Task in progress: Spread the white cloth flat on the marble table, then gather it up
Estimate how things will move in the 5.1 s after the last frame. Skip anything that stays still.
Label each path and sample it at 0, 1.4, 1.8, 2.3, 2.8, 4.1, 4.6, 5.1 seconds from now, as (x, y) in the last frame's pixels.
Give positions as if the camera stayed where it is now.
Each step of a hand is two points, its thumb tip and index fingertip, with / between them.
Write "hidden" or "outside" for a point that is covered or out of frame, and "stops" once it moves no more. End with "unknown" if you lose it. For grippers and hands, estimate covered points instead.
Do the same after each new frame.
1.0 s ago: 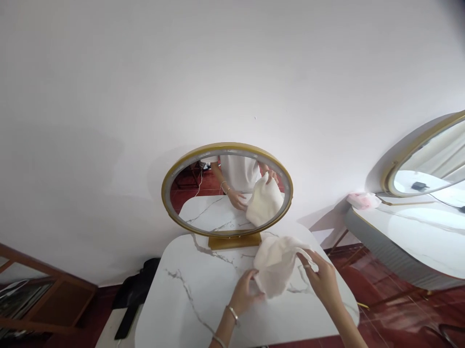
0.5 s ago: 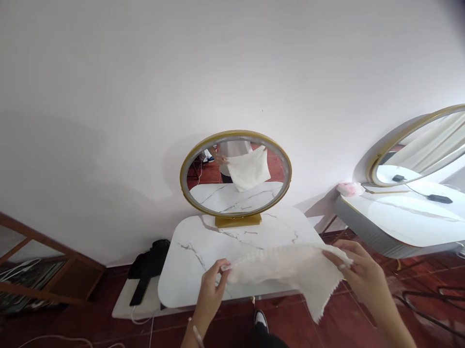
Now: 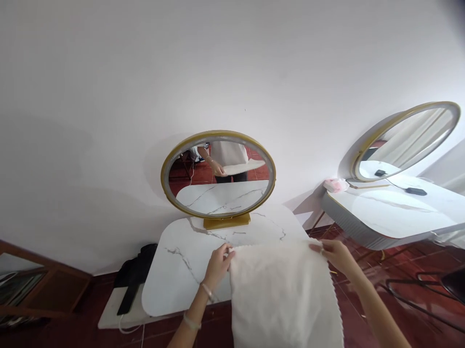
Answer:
white cloth: (285, 302) (269, 243) (270, 236) (273, 232) (278, 251) (282, 253) (272, 252) (214, 255)
left hand: (235, 250)/(234, 251) (257, 223)/(249, 215) (261, 224)/(260, 216) (265, 217)/(264, 207) (271, 260)/(269, 243) (267, 250)/(265, 239) (254, 239)/(249, 227) (203, 251)/(200, 238)

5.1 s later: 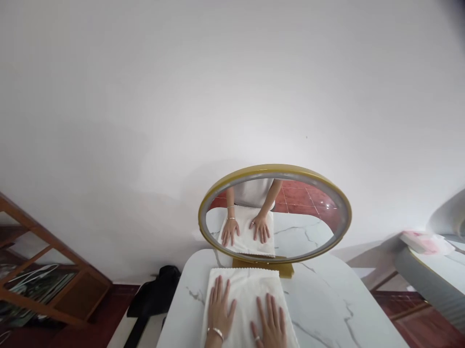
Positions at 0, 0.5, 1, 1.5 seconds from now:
white cloth: (246, 313) (238, 318) (228, 334) (212, 292)
left hand: (230, 300)/(229, 281) (227, 298)/(225, 279) (220, 295)/(221, 276) (207, 265)/(208, 252)
right hand: (253, 322)/(259, 301) (244, 323)/(250, 301) (236, 319)/(246, 298) (216, 268)/(221, 254)

